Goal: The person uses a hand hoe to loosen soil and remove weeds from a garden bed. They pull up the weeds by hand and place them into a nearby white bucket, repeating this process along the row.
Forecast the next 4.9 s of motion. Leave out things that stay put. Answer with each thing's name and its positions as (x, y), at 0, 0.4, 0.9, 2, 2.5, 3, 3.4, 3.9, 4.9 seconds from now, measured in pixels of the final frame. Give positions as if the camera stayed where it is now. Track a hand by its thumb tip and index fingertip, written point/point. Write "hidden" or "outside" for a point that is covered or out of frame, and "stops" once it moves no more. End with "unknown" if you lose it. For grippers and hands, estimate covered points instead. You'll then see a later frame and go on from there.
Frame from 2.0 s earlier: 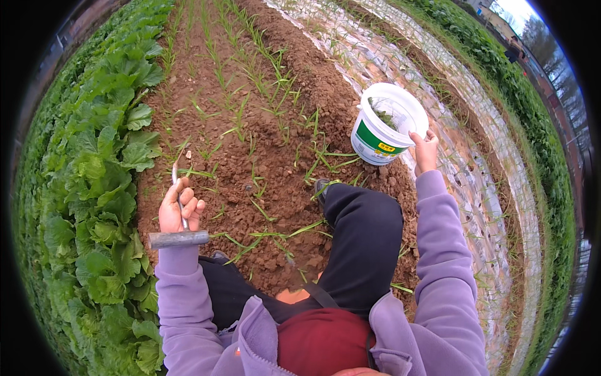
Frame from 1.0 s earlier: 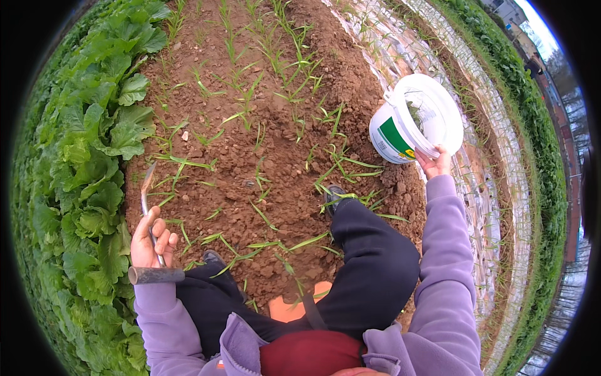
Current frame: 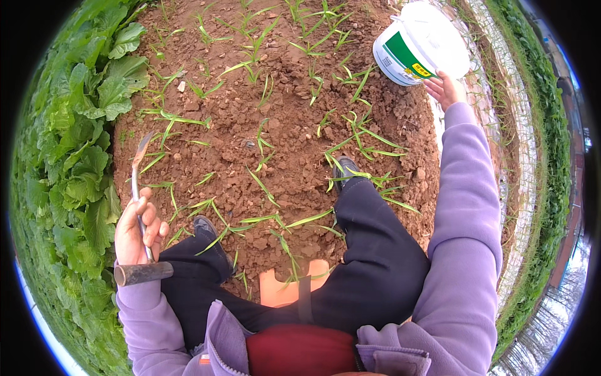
white plastic bucket with green label: (420, 45) (410, 55) stops
metal hand hoe with T-handle: (139, 209) (138, 224) (124, 242) (134, 199) (148, 164) (145, 148) (143, 148) (161, 142) (158, 139)
left hand: (139, 198)/(147, 190) (134, 202)/(144, 192) (117, 227)/(126, 215) (125, 174)/(146, 188) (123, 162)/(120, 154) (125, 143)/(129, 136) (123, 138)/(120, 135) (136, 123)/(132, 123) (133, 121)/(130, 123)
right hand: (437, 67)/(436, 71) (307, 202)/(296, 185) (286, 293)/(290, 284) (173, 213)/(174, 227) (157, 170)/(168, 175) (149, 161)/(161, 163) (148, 160)/(160, 163) (170, 154)/(180, 159) (163, 149)/(174, 154)

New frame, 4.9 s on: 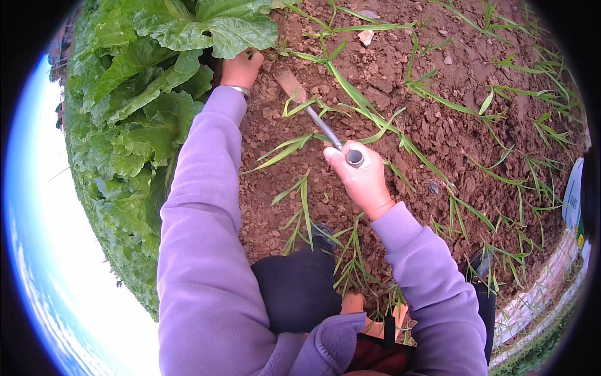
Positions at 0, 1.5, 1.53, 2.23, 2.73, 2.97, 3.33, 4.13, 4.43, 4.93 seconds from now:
metal hand hoe with T-handle: (320, 123) (325, 135) (325, 134) (315, 114) (302, 120) (283, 109) (275, 99) (306, 153) (338, 153) (318, 123)
small bunch of green weeds: (252, 53) (291, 46) (290, 44) (288, 43) hidden hidden hidden hidden (272, 52) (255, 67)
left hand: (261, 51)/(252, 50) (291, 49)/(282, 46) (290, 48)/(281, 46) (286, 50)/(277, 47) (239, 43)/(221, 32) (253, 30)/(226, 19) (250, 29)/(227, 21) (237, 54)/(228, 54) (275, 63)/(262, 55) (249, 78)/(242, 74)
right hand: (328, 150)/(344, 169) (330, 164)/(344, 183) (330, 164)/(345, 182) (325, 144)/(341, 161) (320, 160)/(341, 178) (299, 145)/(321, 160) (284, 117)/(303, 132) (327, 203)/(349, 219) (350, 208)/(371, 220) (329, 156)/(344, 170)

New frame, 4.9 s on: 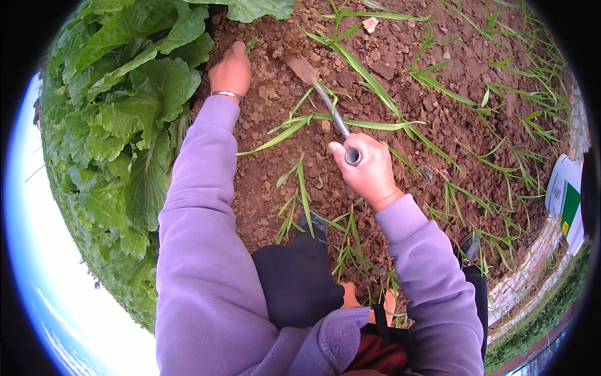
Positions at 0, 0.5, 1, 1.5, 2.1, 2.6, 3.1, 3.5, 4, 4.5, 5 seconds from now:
metal hand hoe with T-handle: (327, 102) (399, 171) (387, 119) (387, 94) (393, 102) (406, 80) (401, 72) (395, 39) (410, 69) (414, 37) (346, 44)
left hand: (245, 55)/(237, 52) (243, 50)/(242, 45) (244, 48)/(243, 42) (244, 47)/(243, 42) stops
right hand: (338, 136)/(352, 152) (399, 221)/(410, 238) (395, 139)/(396, 157) (394, 108)/(395, 124) (394, 129)/(400, 150) (401, 95)/(404, 114) (412, 84)/(411, 97) (398, 50)/(401, 64) (415, 99)/(416, 116) (416, 50)/(417, 67) (359, 65)/(367, 82)

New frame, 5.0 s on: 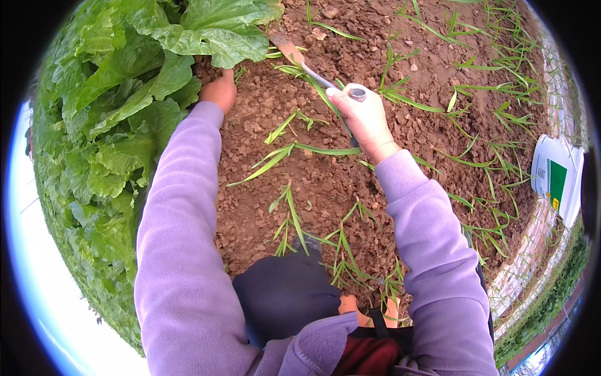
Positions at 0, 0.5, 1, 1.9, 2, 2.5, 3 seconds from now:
metal hand hoe with T-handle: (316, 76) (306, 66) (374, 163) (425, 195) (424, 185) (412, 147) (419, 129)
right hand: (330, 94)/(339, 109) (310, 84)/(321, 96) (389, 204)/(402, 219) (427, 235)/(428, 251) (422, 219)/(424, 236) (412, 167)/(412, 179) (431, 142)/(428, 153)

